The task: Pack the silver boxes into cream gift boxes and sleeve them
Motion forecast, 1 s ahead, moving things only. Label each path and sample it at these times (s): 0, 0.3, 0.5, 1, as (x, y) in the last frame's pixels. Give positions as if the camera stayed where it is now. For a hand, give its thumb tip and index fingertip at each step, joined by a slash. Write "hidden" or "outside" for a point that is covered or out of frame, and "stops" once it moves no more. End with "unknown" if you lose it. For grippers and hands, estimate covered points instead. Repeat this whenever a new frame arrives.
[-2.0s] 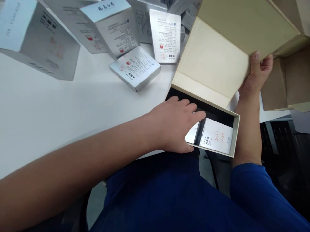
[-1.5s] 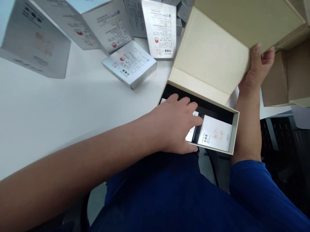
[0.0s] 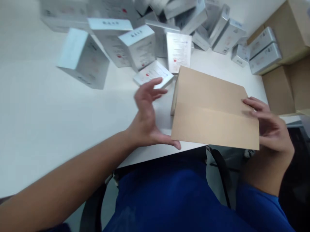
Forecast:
cream gift box: (216, 108) (209, 109) (211, 105) (209, 105)
left hand: (179, 151)/(163, 79) (184, 140)/(169, 84) (181, 131)/(175, 89) (180, 124)/(177, 91)

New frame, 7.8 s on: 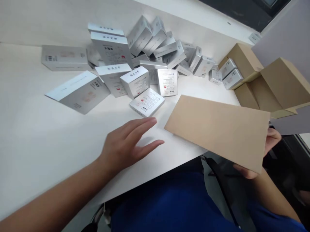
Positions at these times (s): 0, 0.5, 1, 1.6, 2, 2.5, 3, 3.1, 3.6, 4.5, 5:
cream gift box: hidden (198, 130) (200, 128) (200, 127) (204, 125) (203, 114) (225, 133) (214, 126) (197, 128) stops
small silver box: (147, 102) (147, 102) (147, 102) (147, 102) (147, 102) (147, 102) (147, 102) (147, 102) (148, 104) (149, 110) (147, 108)
small silver box: (168, 82) (168, 82) (168, 82) (168, 82) (168, 82) (168, 82) (168, 82) (168, 82) (168, 82) (172, 92) (161, 96)
left hand: (161, 140)/(158, 125) (165, 134)/(155, 133) (169, 146)/(162, 149) (183, 163)/(178, 125) (182, 155)/(189, 133) (223, 168)/(219, 162) (233, 135)/(227, 117) (182, 119)/(177, 104) (149, 117)/(139, 98) (154, 116)/(137, 122) (144, 109)/(139, 118)

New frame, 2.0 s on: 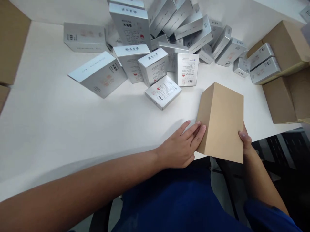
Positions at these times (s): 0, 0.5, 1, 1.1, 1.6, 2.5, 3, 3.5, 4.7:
cream gift box: (222, 122) (227, 111) (257, 138) (234, 125) (216, 131) stops
small silver box: (163, 92) (163, 92) (163, 92) (163, 92) (164, 93) (165, 100) (163, 98) (144, 90) (231, 129)
small silver box: (187, 69) (187, 69) (187, 69) (187, 69) (187, 69) (190, 82) (180, 86) (159, 97) (244, 127)
left hand: (194, 152)/(204, 129) (254, 182)/(245, 172) (273, 145)/(263, 120) (201, 115)/(198, 96) (164, 107)/(155, 86) (170, 107)/(152, 111) (160, 98)/(154, 107) (151, 99)/(157, 102) (161, 116)/(163, 117)

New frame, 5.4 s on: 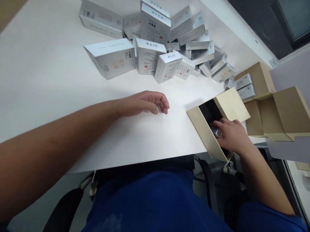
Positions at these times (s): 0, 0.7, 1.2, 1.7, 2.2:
small silver box: (219, 133) (225, 138) stops
small silver box: (168, 66) (168, 66) (167, 69) (169, 112) (168, 124)
small silver box: (185, 67) (185, 67) (184, 71) (186, 85) (177, 104)
left hand: (158, 112)/(165, 110) (165, 107)/(164, 101) (161, 100)/(156, 66) (163, 119)/(173, 101) (160, 124)/(163, 107)
right hand: (213, 134)/(212, 125) (198, 83)/(205, 60) (184, 78)/(182, 66) (193, 92)/(187, 81) (190, 112)/(179, 110)

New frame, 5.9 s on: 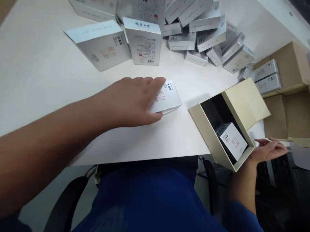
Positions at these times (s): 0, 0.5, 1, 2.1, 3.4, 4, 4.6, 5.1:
small silver box: (166, 108) (159, 110) (152, 112) (154, 113) (154, 112) (154, 113) (154, 108) (188, 114)
small silver box: (164, 97) (159, 100) (152, 104) (154, 104) (154, 104) (154, 103) (152, 100) (189, 108)
left hand: (163, 115)/(162, 88) (152, 115)/(159, 91) (140, 116)/(150, 96) (145, 116)/(152, 96) (147, 116)/(152, 95) (147, 116)/(152, 95) (154, 112)/(153, 89) unknown
right hand: (271, 142)/(275, 146) (261, 136)/(265, 139) (257, 132)/(261, 137) unknown

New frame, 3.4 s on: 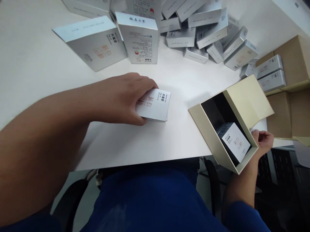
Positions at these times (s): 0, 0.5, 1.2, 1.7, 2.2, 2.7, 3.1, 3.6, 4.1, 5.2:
small silver box: (154, 113) (154, 114) (153, 109) (189, 115) (224, 121) (213, 124) hidden hidden hidden hidden
small silver box: (153, 104) (153, 104) (150, 100) (189, 108) (227, 115) (215, 120) (219, 123) (221, 124) (217, 129) (200, 106)
left hand: (146, 117)/(151, 95) (146, 118)/(150, 96) (153, 113)/(151, 88) unknown
right hand: (255, 131)/(259, 134) (254, 131)/(259, 133) (277, 137)/(267, 131) (266, 132)/(260, 129) (259, 131)/(268, 130) (256, 130)/(265, 130) (255, 129)/(263, 129) (254, 129)/(260, 129) (252, 128)/(258, 128) (252, 127)/(259, 128)

